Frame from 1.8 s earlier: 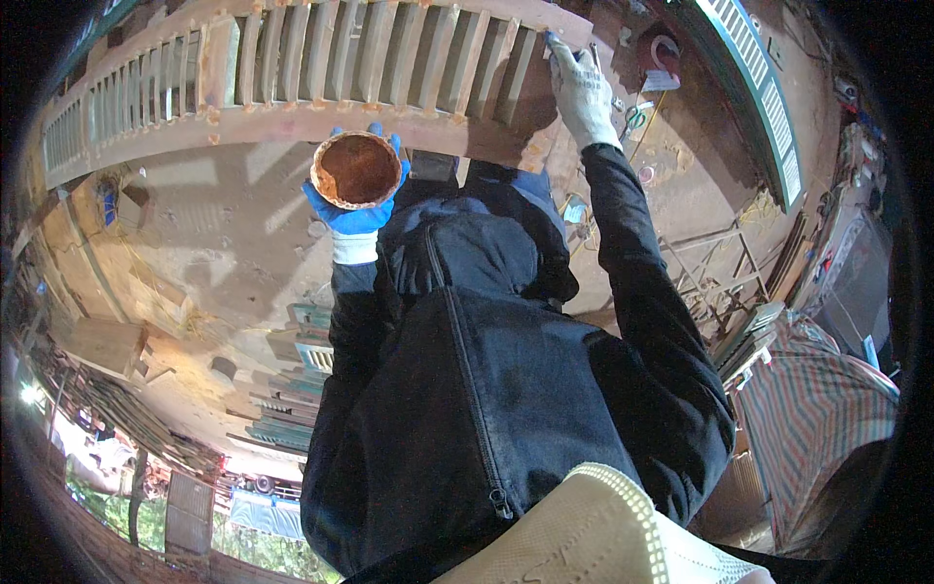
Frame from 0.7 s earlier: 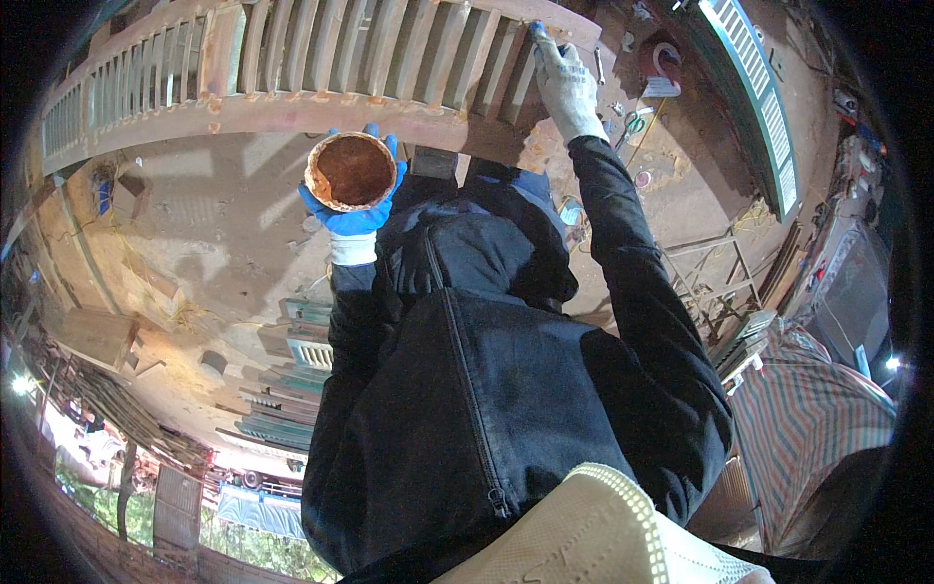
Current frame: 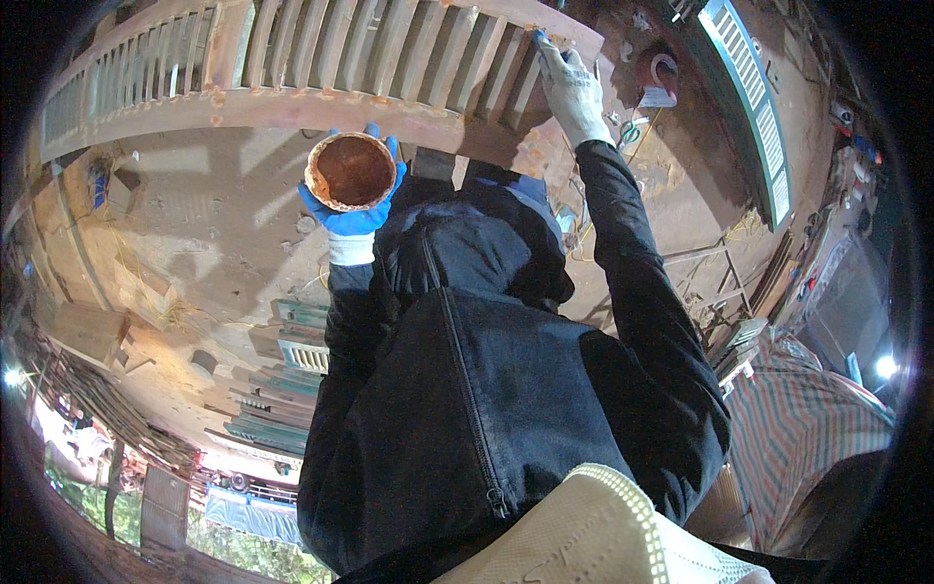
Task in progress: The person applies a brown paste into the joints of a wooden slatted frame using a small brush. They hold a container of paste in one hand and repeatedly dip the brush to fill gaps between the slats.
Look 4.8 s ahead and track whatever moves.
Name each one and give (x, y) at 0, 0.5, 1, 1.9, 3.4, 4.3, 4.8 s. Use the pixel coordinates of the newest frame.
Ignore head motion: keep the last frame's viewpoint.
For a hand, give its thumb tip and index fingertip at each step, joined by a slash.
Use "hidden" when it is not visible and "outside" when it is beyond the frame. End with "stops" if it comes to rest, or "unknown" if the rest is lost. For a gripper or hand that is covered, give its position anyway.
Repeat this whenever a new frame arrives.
round container of brown paste: (350, 172) (351, 173) (350, 174) hidden (336, 181) stops
small putty knife: (537, 39) (556, 32) (540, 39) (509, 25) (482, 23) (570, 138) (558, 142)
right hand: (543, 63)/(537, 38) (559, 52)/(557, 28) (544, 59)/(543, 35) (513, 48)/(508, 23) (488, 45)/(487, 17) (581, 147)/(568, 131) (563, 163)/(560, 141)

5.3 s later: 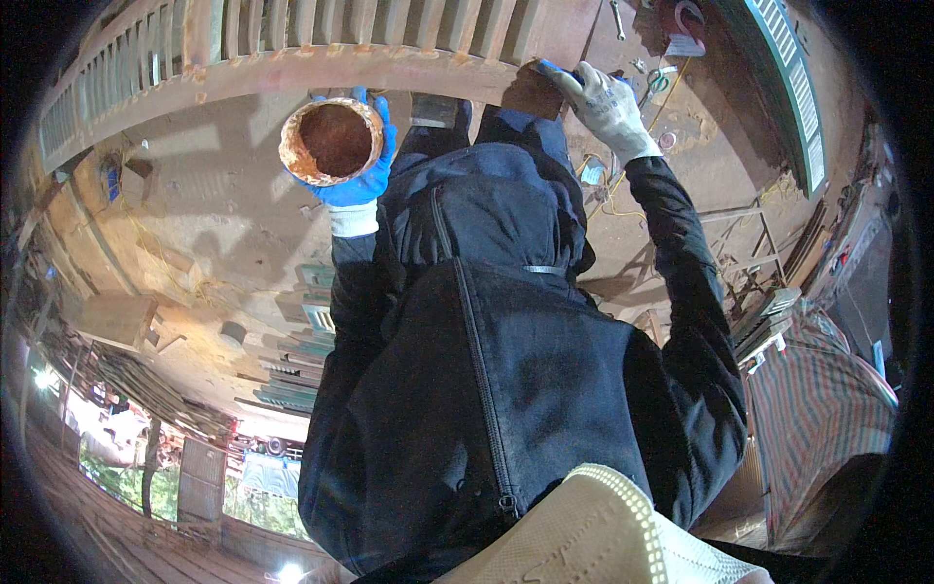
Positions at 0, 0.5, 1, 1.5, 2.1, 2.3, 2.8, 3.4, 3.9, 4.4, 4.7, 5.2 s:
small putty knife: (537, 67) (547, 67) (548, 70) (552, 62) (567, 43) (571, 10) (566, 1) outside outside outside outside (590, 7)
right hand: (573, 92)/(543, 65) (575, 87)/(549, 61) (576, 92)/(549, 65) (576, 81)/(559, 56) (585, 66)/(572, 39) (586, 38)/(577, 12) (588, 28)/(575, 3) (590, 16)/outside (597, 15)/outside (594, 12)/outside (598, 11)/outside (603, 23)/outside

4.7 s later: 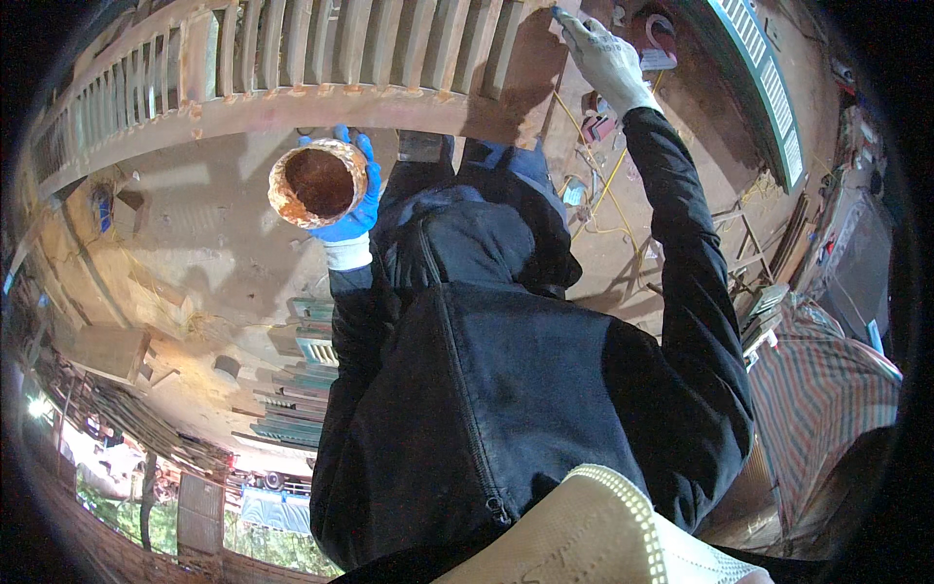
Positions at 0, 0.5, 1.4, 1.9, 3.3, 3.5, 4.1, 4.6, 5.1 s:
round container of brown paste: (318, 182) (318, 185) (318, 179) (388, 155) (364, 148) (357, 137) (367, 149) (367, 302) (389, 340)
small putty knife: (556, 20) (560, 34) (562, 129) (549, 126) (364, 162) (348, 169) (433, 128) (457, 46) (515, 101)
left hand: (285, 185)/(301, 142) (287, 189)/(301, 144) (288, 174)/(311, 136) (324, 152)/(371, 115) (303, 173)/(334, 115) (297, 172)/(334, 111) (314, 175)/(333, 120) (355, 310)/(343, 283) (375, 339)/(357, 320)
right hand: (568, 37)/(559, 14) (573, 50)/(563, 27) (569, 135)/(559, 135) (563, 140)/(547, 134) (389, 161)/(371, 141) (396, 180)/(376, 159) (457, 134)/(445, 118) (472, 10)/(460, 49) (547, 103)/(522, 120)

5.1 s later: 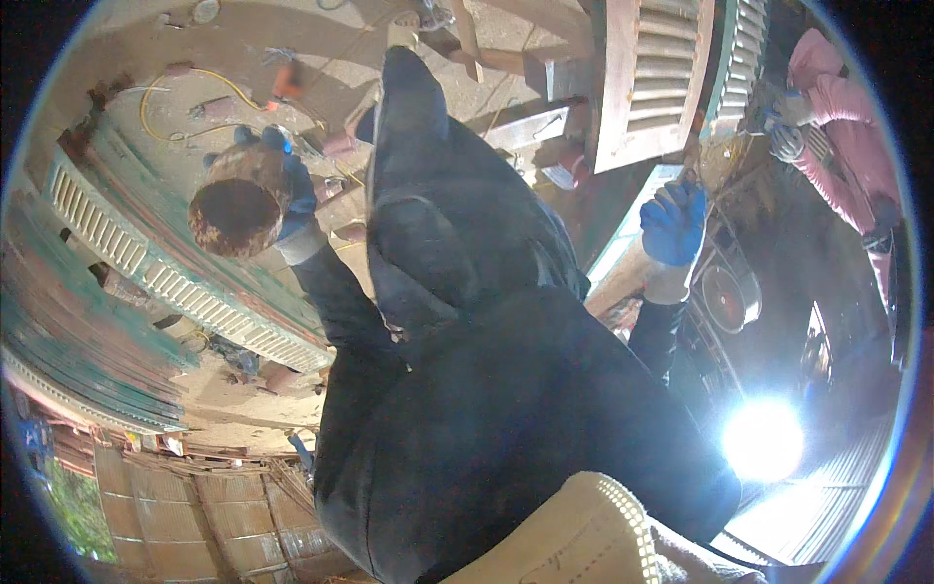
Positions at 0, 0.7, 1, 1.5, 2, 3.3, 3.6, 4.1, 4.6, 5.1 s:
round container of brown paste: (241, 201) (267, 248) (281, 205) outside hidden hidden hidden hidden hidden hidden
small putty knife: (687, 171) (568, 199) (562, 158) outside hidden hidden hidden outside outside outside
left hand: (216, 184)/(229, 131) (245, 232)/(254, 203) (242, 183)/(269, 146) outside unknown
right hand: (695, 191)/(683, 181) (564, 215)/(548, 220) (556, 177)/(542, 166) (447, 13)/outside unknown

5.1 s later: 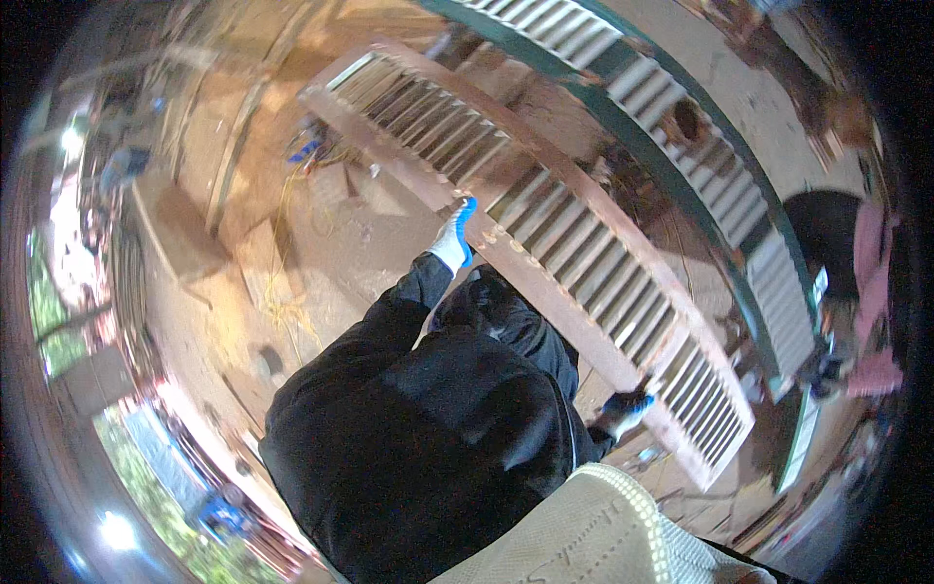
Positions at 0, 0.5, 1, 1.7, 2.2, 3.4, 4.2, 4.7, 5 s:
round container of brown paste: (684, 124) (684, 124) (684, 124) (684, 124) (684, 124) (684, 124) (684, 124) (667, 118) (669, 125)
small putty knife: (652, 388) (689, 380) (734, 367) (733, 374) (727, 336) (683, 377) (691, 354) (681, 357) (677, 360)
sanded brown louvered shutter: (555, 234) (565, 215) (587, 230) (614, 246) (583, 227) (551, 265) (581, 285) (577, 292) (594, 301)
left hand: (474, 196)/(478, 199) (512, 171)/(470, 177) (526, 127)/(449, 128) (522, 119)/(464, 111) (461, 134)/(449, 124) (637, 209)/(623, 192) (401, 88)/(391, 79) (644, 115)/(646, 110) (648, 121)/(653, 120)
right hand: (644, 390)/(648, 378) (715, 389)/(702, 381) (712, 374)/(720, 370) (724, 382)/(725, 378) (721, 354)/(727, 357) (676, 390)/(672, 393) (687, 367)/(687, 370) (674, 368)/(680, 373) (670, 371)/(679, 373)

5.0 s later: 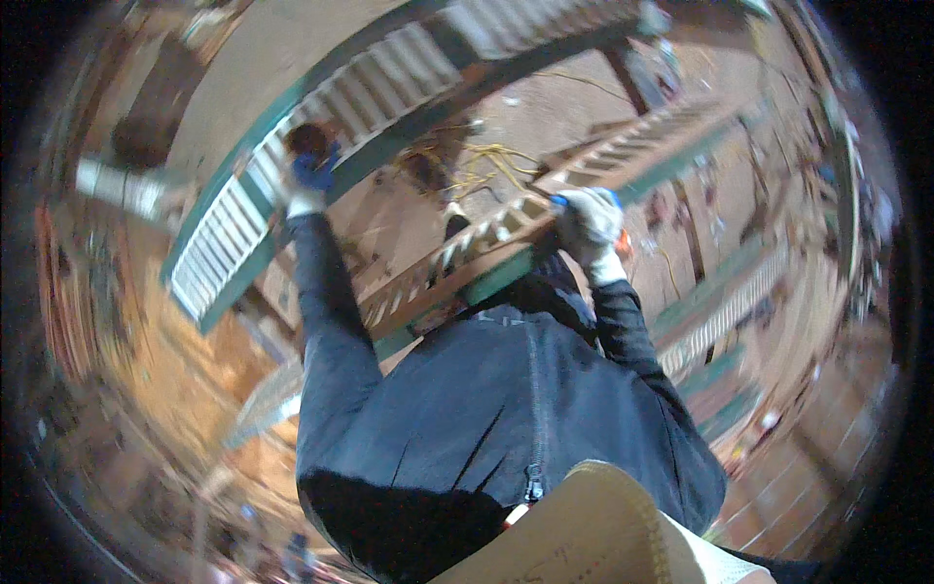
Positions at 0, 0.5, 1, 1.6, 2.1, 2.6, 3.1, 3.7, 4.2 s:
round container of brown paste: (309, 145) (447, 110) (571, 84) (581, 92) (646, 72) (701, 59) (715, 75) (719, 79) (714, 82)
small putty knife: (543, 194) (603, 143) (625, 120) (630, 123) (736, 141) (753, 110) (735, 110) (747, 110) (743, 118)
sanded brown louvered shutter: (467, 263) (550, 231) (639, 160) stops
left hand: (312, 152)/(314, 142) (410, 133)/(424, 107) (504, 89)/(509, 59) (517, 80)/(525, 68) (601, 53)/(599, 47) (665, 40)/(655, 37) (686, 60)/(680, 60) (693, 67)/(687, 64) (688, 69)/(684, 67)
right hand: (555, 203)/(557, 197) (607, 153)/(618, 151) (628, 134)/(635, 136) (633, 136)/(638, 139) (749, 139)/(747, 135) (757, 127)/(760, 115) (744, 133)/(742, 122) (754, 131)/(752, 118) (754, 137)/(754, 129)

